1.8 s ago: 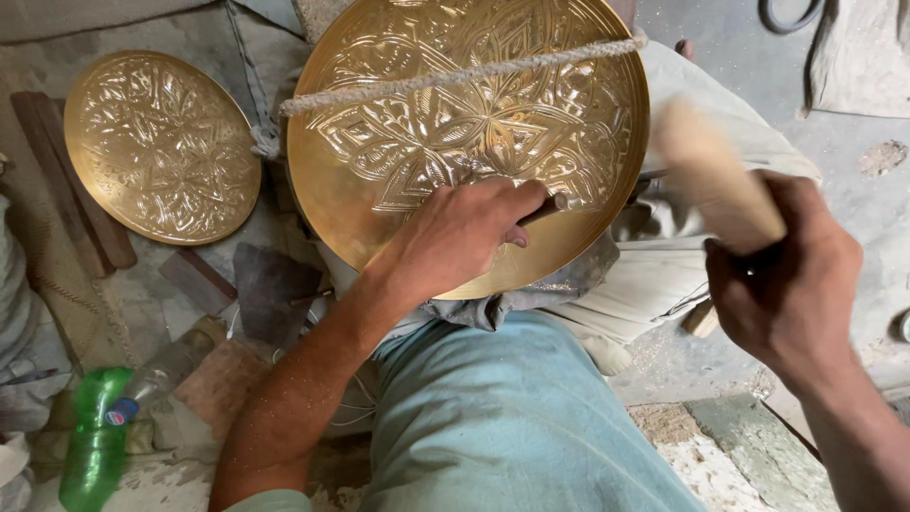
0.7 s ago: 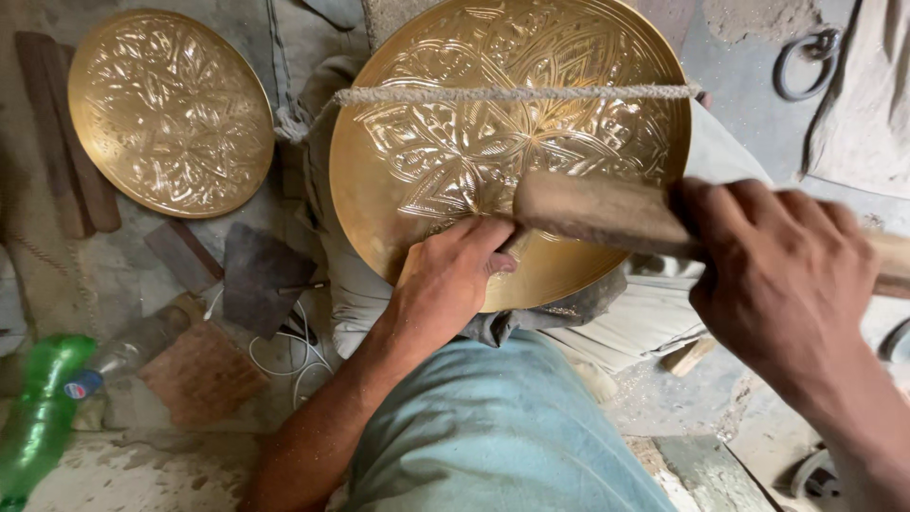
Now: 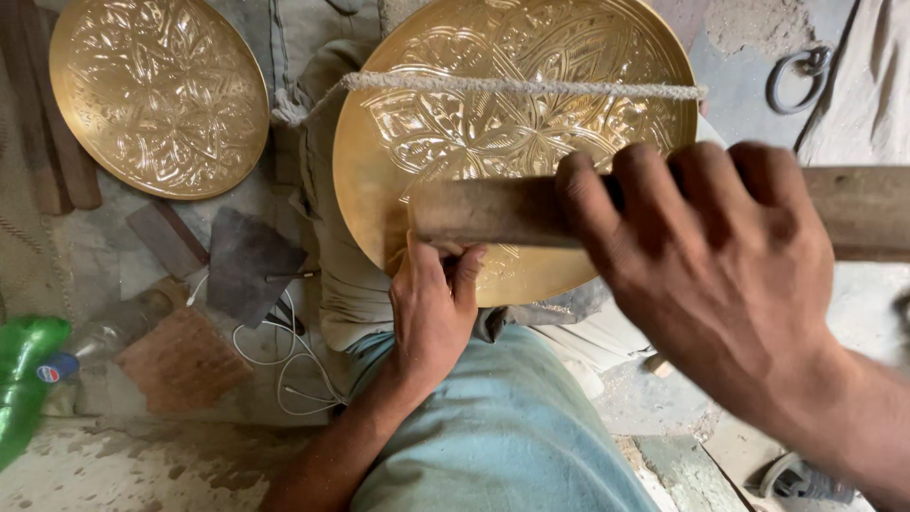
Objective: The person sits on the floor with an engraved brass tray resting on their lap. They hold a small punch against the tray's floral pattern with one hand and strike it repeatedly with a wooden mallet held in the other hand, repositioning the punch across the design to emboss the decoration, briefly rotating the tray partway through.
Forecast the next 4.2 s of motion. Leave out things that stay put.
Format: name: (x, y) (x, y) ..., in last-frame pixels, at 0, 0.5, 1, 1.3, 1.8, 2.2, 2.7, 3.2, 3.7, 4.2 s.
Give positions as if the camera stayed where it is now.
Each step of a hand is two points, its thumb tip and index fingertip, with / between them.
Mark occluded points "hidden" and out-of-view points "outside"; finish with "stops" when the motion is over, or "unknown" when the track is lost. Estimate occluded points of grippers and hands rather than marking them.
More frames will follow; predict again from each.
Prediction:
wooden mallet stick: (668, 213) (643, 193) (702, 287) (661, 326) (722, 275) (710, 261) (691, 218) (660, 214) (671, 202) (714, 256)
small metal punch: (446, 249) (469, 240) (548, 242) (566, 270) (540, 233) (497, 225) (493, 227) (444, 246) (450, 246) (523, 235)
left hand: (480, 249)/(451, 248) (496, 251)/(469, 243) (511, 252)/(541, 236) (527, 265)/(547, 256) (523, 252)/(539, 223) (512, 253)/(491, 224) (502, 257)/(487, 221) (476, 254)/(444, 250) (483, 254)/(451, 252) (515, 259)/(511, 236)
right hand: (603, 201)/(596, 144) (676, 203)/(634, 153) (708, 302)/(703, 254) (669, 349)/(685, 300) (700, 290)/(718, 239) (721, 273)/(719, 223) (676, 216)/(672, 177) (609, 197)/(614, 172) (624, 187)/(619, 151) (714, 256)/(702, 219)

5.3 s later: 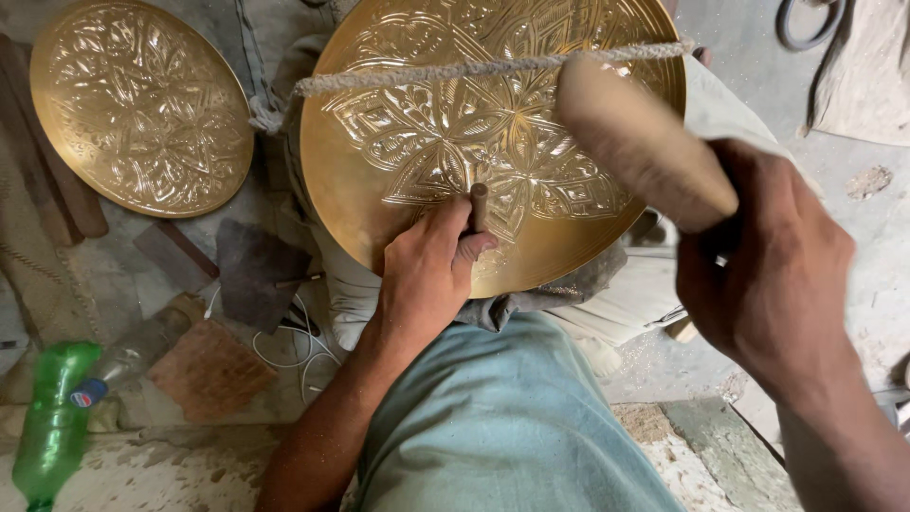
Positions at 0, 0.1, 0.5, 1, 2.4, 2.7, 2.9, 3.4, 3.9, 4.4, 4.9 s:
wooden mallet stick: (697, 192) (672, 192) (669, 172) (733, 203) (610, 168) (628, 169) (686, 200) (663, 171) (653, 167) (594, 149) (739, 189)
small metal punch: (479, 209) (480, 214) (481, 212) (494, 211) (424, 241) (447, 224) (430, 223) (475, 214) (431, 237) (441, 223) (412, 238)
left hand: (496, 237)/(472, 217) (495, 238)/(471, 217) (499, 238)/(475, 220) (499, 244)/(486, 210) (462, 244)/(428, 245) (474, 240)/(445, 231) (467, 240)/(435, 236) (481, 246)/(464, 210) (461, 244)/(429, 242) (471, 240)/(438, 231) (434, 242)/(414, 223)
right hand: (702, 213)/(705, 159) (685, 193)/(682, 144) (700, 191)/(680, 147) (754, 225)/(738, 167) (593, 157)/(578, 123) (648, 185)/(619, 140) (707, 208)/(668, 156) (668, 180)/(647, 131) (577, 166)/(571, 130) (620, 154)/(594, 120) (723, 228)/(743, 175)

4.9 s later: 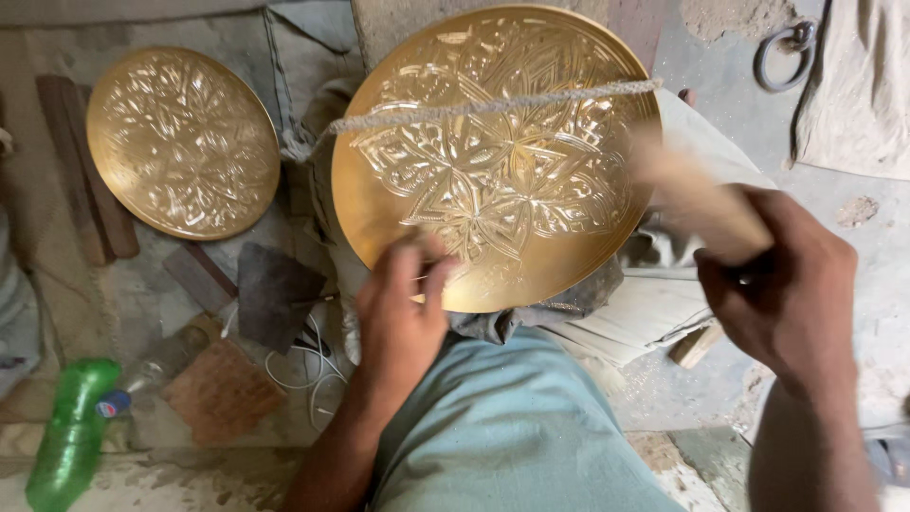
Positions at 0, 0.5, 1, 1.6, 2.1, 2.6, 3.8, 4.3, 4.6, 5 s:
wooden mallet stick: (718, 213) (738, 275) (748, 237) (761, 244) (747, 225) (750, 197) (732, 195) (717, 242) (730, 190) (752, 175)
small metal punch: (427, 256) (393, 260) (532, 231) (534, 239) (536, 233) (537, 232) (540, 232) (509, 232) (517, 234) (519, 233)
left hand: (446, 260)/(429, 243) (437, 282)/(414, 260) (549, 257)/(542, 229) (550, 258)/(540, 234) (553, 255)/(548, 222) (553, 255)/(549, 218) (546, 255)/(549, 218) (528, 255)/(521, 229) stops
right hand: (706, 248)/(720, 201) (695, 263)/(722, 254) (734, 263)/(770, 211) (729, 228)/(731, 192) (716, 233)/(720, 180) (709, 227)/(727, 174) (709, 236)/(711, 189) (731, 249)/(731, 202) (681, 240)/(712, 188) (692, 223)/(694, 156)

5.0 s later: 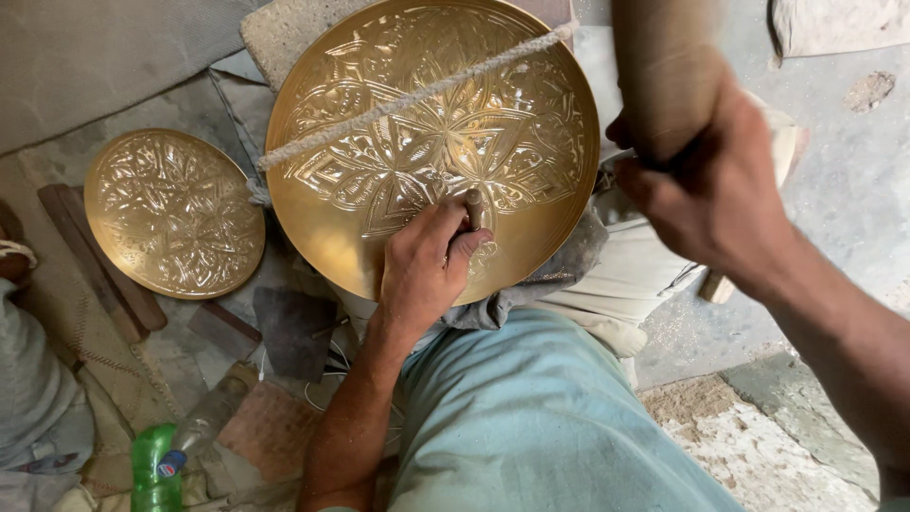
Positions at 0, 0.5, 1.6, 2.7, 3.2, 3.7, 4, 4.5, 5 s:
wooden mallet stick: (671, 85) (650, 96) (692, 186) (722, 160) (603, 132) (675, 117) (641, 117) (676, 130) (662, 137)
left hand: (493, 227)/(479, 203) (490, 229)/(479, 201) (487, 236)/(478, 209) (487, 221)/(460, 197) (491, 225)/(467, 211) (489, 220)/(467, 212) (489, 221)/(468, 218) (490, 226)/(468, 221) (488, 227)/(468, 213)
right hand: (627, 152)/(608, 84) (594, 171)/(598, 88) (680, 183)/(655, 148) (699, 159)/(656, 106) (645, 138)/(588, 67) (632, 127)/(588, 76) (628, 140)/(594, 69) (640, 138)/(609, 93) (646, 145)/(622, 96)

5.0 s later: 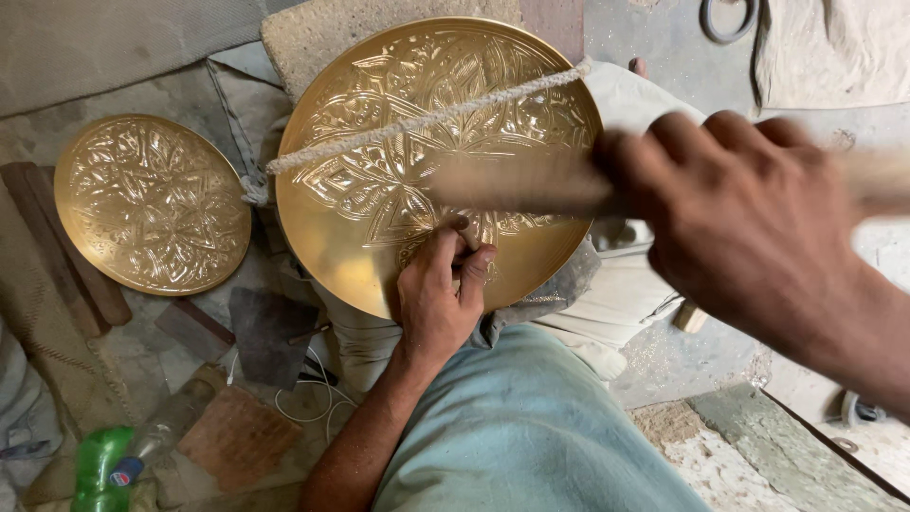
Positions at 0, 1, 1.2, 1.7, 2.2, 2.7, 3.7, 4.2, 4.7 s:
wooden mallet stick: (668, 182) (675, 188) (674, 189) (659, 188) (657, 194) (639, 163) (597, 157) (594, 138) (588, 148)
small metal punch: (466, 233) (471, 241) (471, 240) (463, 254) (440, 243) (460, 239) stops
right hand: (652, 188)/(633, 140) (656, 189)/(626, 154) (660, 184)/(634, 149) (666, 203)/(637, 149) (680, 208)/(653, 147) (668, 201)/(633, 121) (621, 169)/(597, 118) (608, 182)/(601, 126) (627, 172)/(609, 107)

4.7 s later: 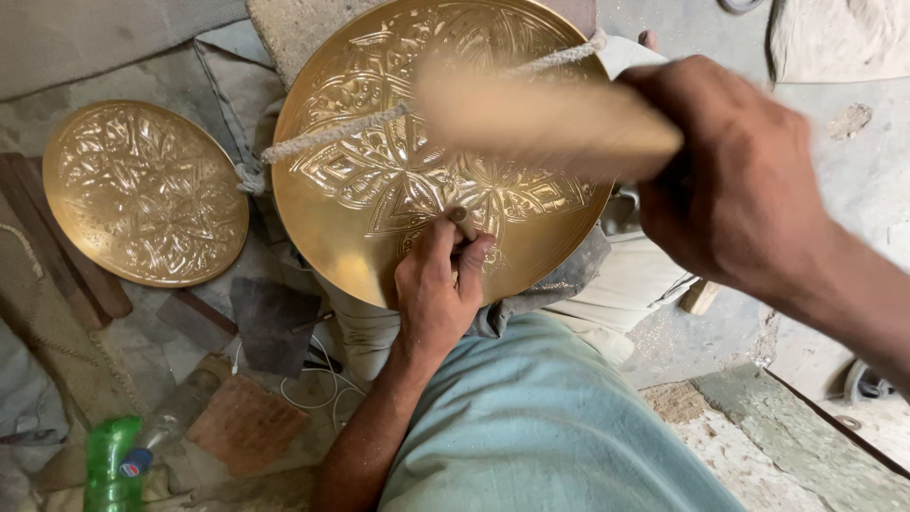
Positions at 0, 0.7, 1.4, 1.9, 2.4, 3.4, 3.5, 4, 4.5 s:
wooden mallet stick: (604, 128) (631, 144) (663, 191) (673, 201) (646, 146) (621, 143) (599, 115) (659, 156) (620, 163)
small metal punch: (464, 225) (465, 224) (469, 228) (432, 239) (457, 224) (458, 224) (457, 225) (459, 236) (457, 226)
left hand: (489, 239)/(469, 225) (489, 238)/(470, 222) (490, 241)/(472, 220) (466, 247)/(448, 232) (483, 239)/(462, 214) (481, 239)/(460, 216) stops
right hand: (646, 153)/(629, 82) (638, 157)/(621, 109) (663, 191)/(669, 162) (700, 223)/(667, 163) (659, 189)/(653, 109) (631, 164)/(605, 110) (621, 175)/(604, 115) (644, 157)/(615, 112) (636, 174)/(630, 124)

